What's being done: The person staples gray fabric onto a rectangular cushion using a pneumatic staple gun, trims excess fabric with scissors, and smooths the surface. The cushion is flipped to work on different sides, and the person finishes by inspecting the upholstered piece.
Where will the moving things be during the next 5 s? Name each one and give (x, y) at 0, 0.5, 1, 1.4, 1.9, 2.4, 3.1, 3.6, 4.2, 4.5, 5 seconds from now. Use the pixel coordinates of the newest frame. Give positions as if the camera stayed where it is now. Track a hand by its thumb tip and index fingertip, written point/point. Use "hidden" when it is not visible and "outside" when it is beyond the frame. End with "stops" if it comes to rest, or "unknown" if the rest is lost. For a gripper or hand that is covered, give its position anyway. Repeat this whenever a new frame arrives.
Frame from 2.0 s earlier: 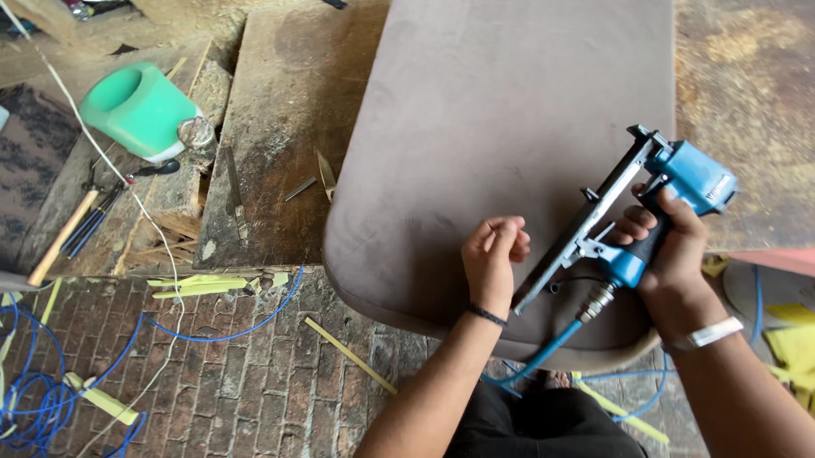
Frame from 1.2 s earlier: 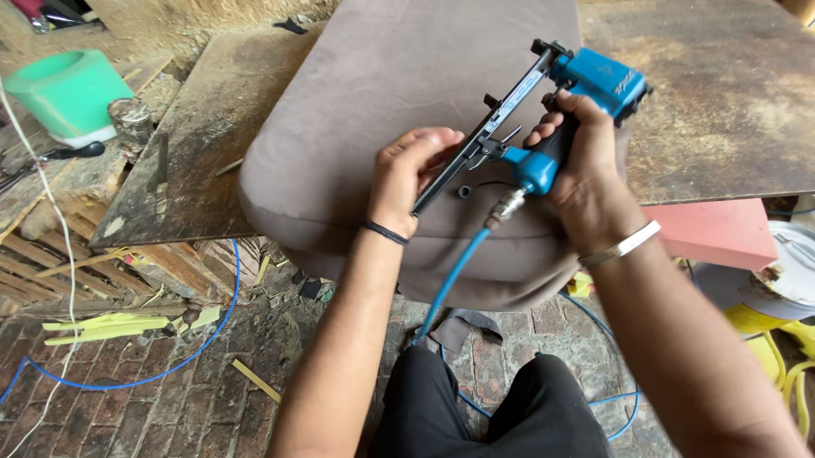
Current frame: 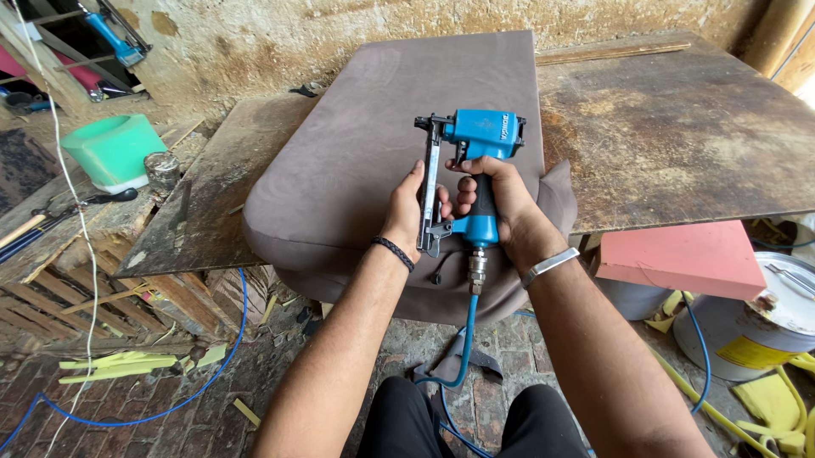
blue pneumatic staple gun: (471, 159) (564, 309) (545, 379) (545, 385) (519, 331) (493, 331) (497, 343) (611, 327) (574, 368) (591, 332) (558, 324)
gray fabric-covered cushion: (414, 153) (414, 153) (414, 153) (414, 153) (414, 153) (414, 153) (415, 174) (470, 182) stops
left hand: (417, 160)/(441, 188) (465, 321)/(466, 303) (465, 285)/(465, 283) (466, 298)/(474, 300) (473, 310)/(482, 310) (469, 309)/(473, 315) (370, 299)/(372, 297) (520, 337)/(516, 327) (520, 298)/(521, 299) (509, 299)/(521, 303) (508, 306)/(520, 309)
right hand: (467, 165)/(452, 166) (540, 333)/(532, 294) (522, 401)/(526, 394) (515, 407)/(520, 397) (501, 349)/(508, 352) (485, 358)/(500, 351) (483, 359)/(496, 357) (579, 331)/(587, 332) (543, 372)/(546, 375) (562, 347)/(571, 342) (540, 342)/(547, 338)

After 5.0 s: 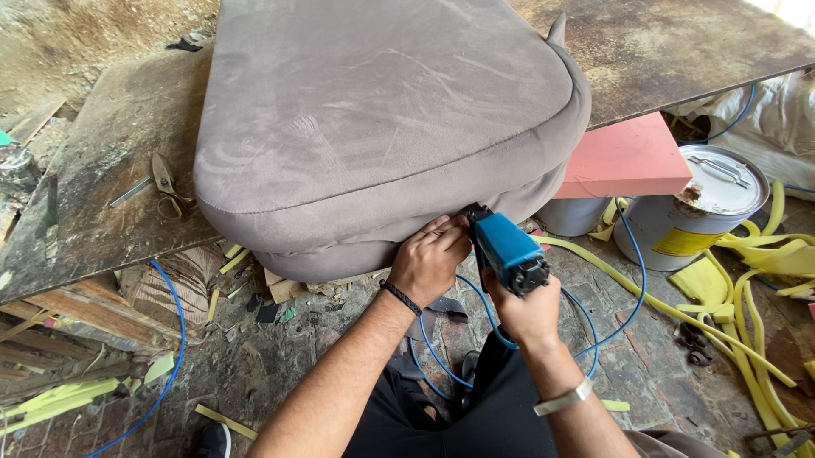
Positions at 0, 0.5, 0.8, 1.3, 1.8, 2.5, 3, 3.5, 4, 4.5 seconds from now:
blue pneumatic staple gun: (506, 251) (480, 254) (468, 260) (473, 266) (475, 265) (536, 261) (515, 185) (466, 118) stops
gray fabric-covered cushion: (382, 112) (382, 112) (382, 112) (382, 112) (382, 112) (369, 112) (264, 129) stops
left hand: (454, 244)/(466, 244) (434, 252)/(442, 261) (425, 267)/(427, 274) (421, 270)/(424, 276) (424, 271)/(432, 276) (446, 235)/(450, 236) (193, 278)/(195, 274) (340, 202)/(316, 142) (368, 224)/(336, 134) (365, 183)/(350, 113)
right hand: (491, 273)/(497, 268) (466, 279)/(478, 279) (453, 283)/(467, 283) (455, 285)/(470, 294) (458, 285)/(471, 293) (507, 282)/(518, 277) (498, 211)/(515, 206) (445, 129)/(441, 101) (410, 181)/(404, 194) (397, 169)/(399, 180)

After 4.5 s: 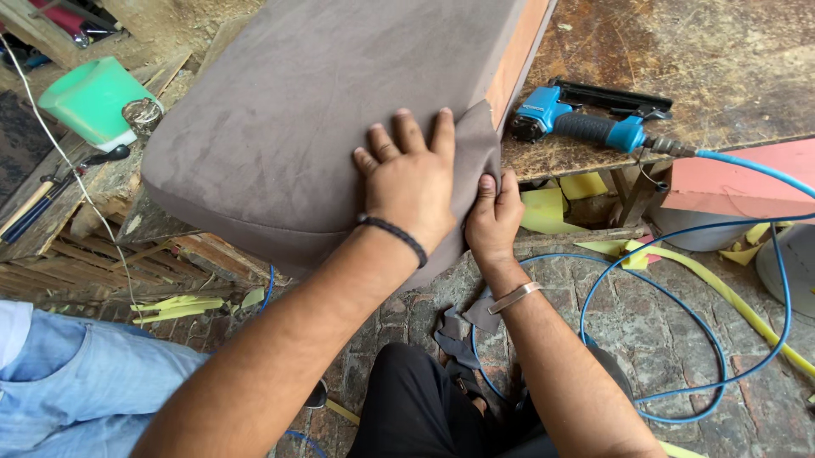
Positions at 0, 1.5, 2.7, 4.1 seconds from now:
blue pneumatic staple gun: (579, 118) (591, 189) (510, 246) (477, 274)
left hand: (446, 184)/(441, 104) (461, 175)/(471, 155) (477, 242)/(492, 214) (431, 315)/(409, 261)
right hand: (486, 168)/(487, 178) (561, 218)/(573, 184) (486, 269)/(485, 257) (460, 295)/(468, 287)

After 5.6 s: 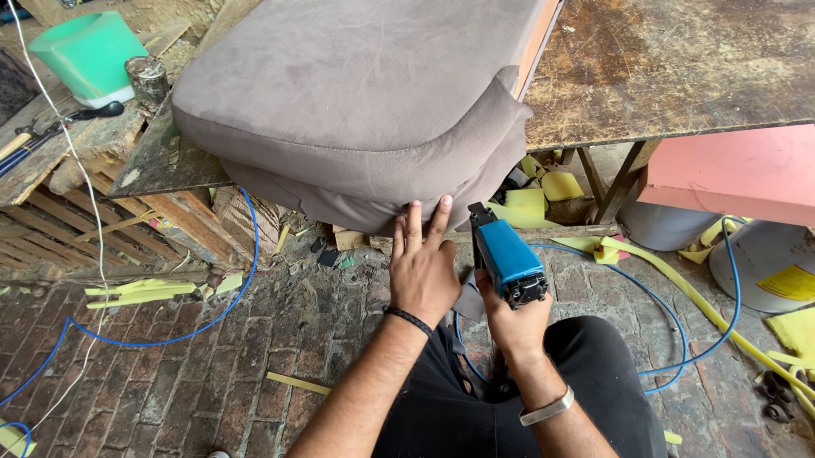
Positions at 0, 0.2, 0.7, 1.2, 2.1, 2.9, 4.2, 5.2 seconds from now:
blue pneumatic staple gun: (506, 258) (508, 258) (498, 267) (496, 263) (569, 136) (549, 92) stops
gray fabric-covered cushion: (369, 70) (369, 70) (369, 70) (369, 70) (347, 70) (341, 51) stops
left hand: (446, 266)/(442, 264) (461, 260)/(453, 254) (424, 262)/(425, 247) (427, 261)/(437, 255) (334, 260)/(349, 241) (343, 182)/(321, 139) (335, 163)/(331, 147) (346, 164)/(324, 125)
right hand: (479, 275)/(487, 270) (482, 278)/(492, 273) (472, 285)/(480, 278) (471, 282)/(476, 276) (566, 174)/(577, 133) (368, 179)/(378, 168) (350, 171)/(356, 158) (393, 144)/(400, 141)

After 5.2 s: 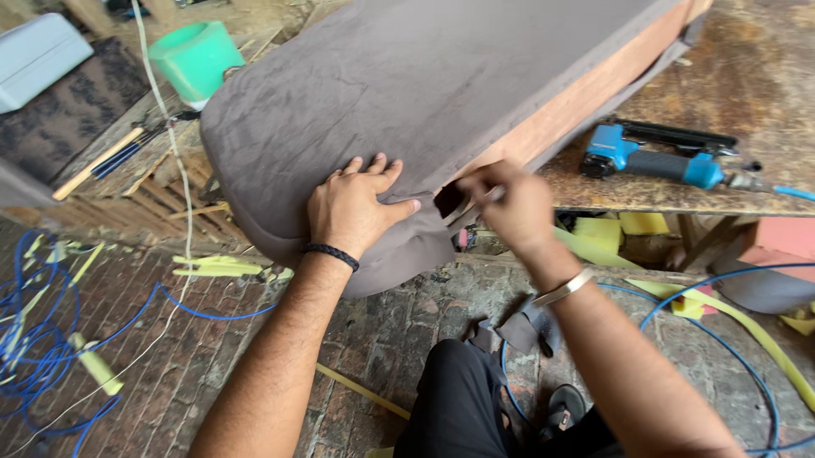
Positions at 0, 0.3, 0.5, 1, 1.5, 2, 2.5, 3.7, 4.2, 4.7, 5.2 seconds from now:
blue pneumatic staple gun: (649, 155) (649, 155) (638, 160) (473, 251) (472, 239) (479, 311) (466, 312) (449, 313) (440, 290) (444, 308) (436, 293)
left hand: (414, 206)/(397, 163) (417, 200)/(402, 160) (419, 201)/(403, 162) (419, 197)/(405, 161) (418, 199)/(405, 162) (429, 236)/(442, 212) (430, 209)/(435, 198) (426, 227)/(427, 205) (431, 213)/(440, 200) (439, 207)/(440, 190) (420, 202)/(429, 184)
right hand: (464, 188)/(472, 183) (587, 193)/(645, 130) (593, 193)/(631, 150) (510, 270)/(483, 214) (516, 256)/(493, 200) (505, 315)/(487, 267) (439, 300)/(432, 277) (425, 294)/(418, 274) (416, 276)/(410, 257) (420, 292)/(415, 272) (410, 278)/(405, 257)

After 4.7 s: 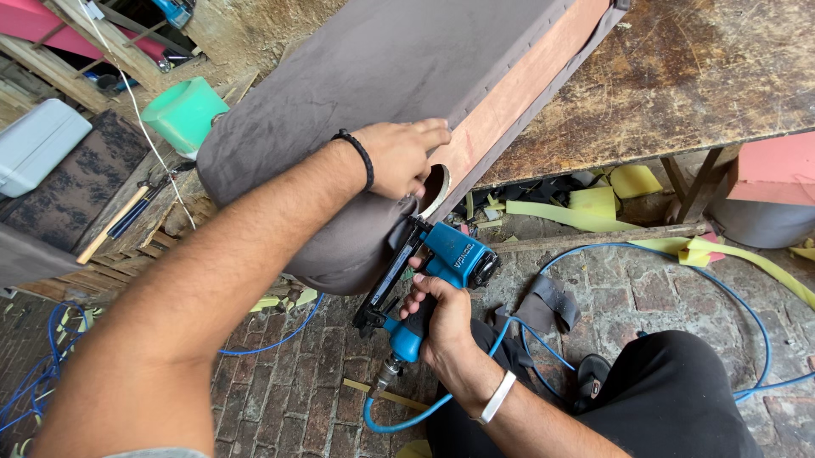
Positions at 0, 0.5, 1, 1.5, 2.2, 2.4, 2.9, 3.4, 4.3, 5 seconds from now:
blue pneumatic staple gun: (429, 277) (418, 265) (422, 258) (429, 250) (478, 278) (483, 269) (478, 265) (441, 258) (511, 194) (524, 213)
left hand: (421, 199)/(420, 183) (404, 198)/(409, 180) (411, 186)/(453, 132) (422, 142)/(433, 98) (406, 140)/(409, 117) (388, 190)/(384, 157) (372, 182)/(374, 167) (385, 187)/(375, 163) (383, 184)/(378, 168) (386, 178)/(382, 165)
right hand: (417, 278)/(410, 261) (405, 266)/(398, 249) (407, 259)/(400, 243) (417, 250)/(409, 234) (465, 278)/(456, 261) (467, 277)/(456, 258) (463, 295)/(457, 266) (425, 269)/(417, 252) (510, 227)/(515, 214) (559, 229)/(538, 196)

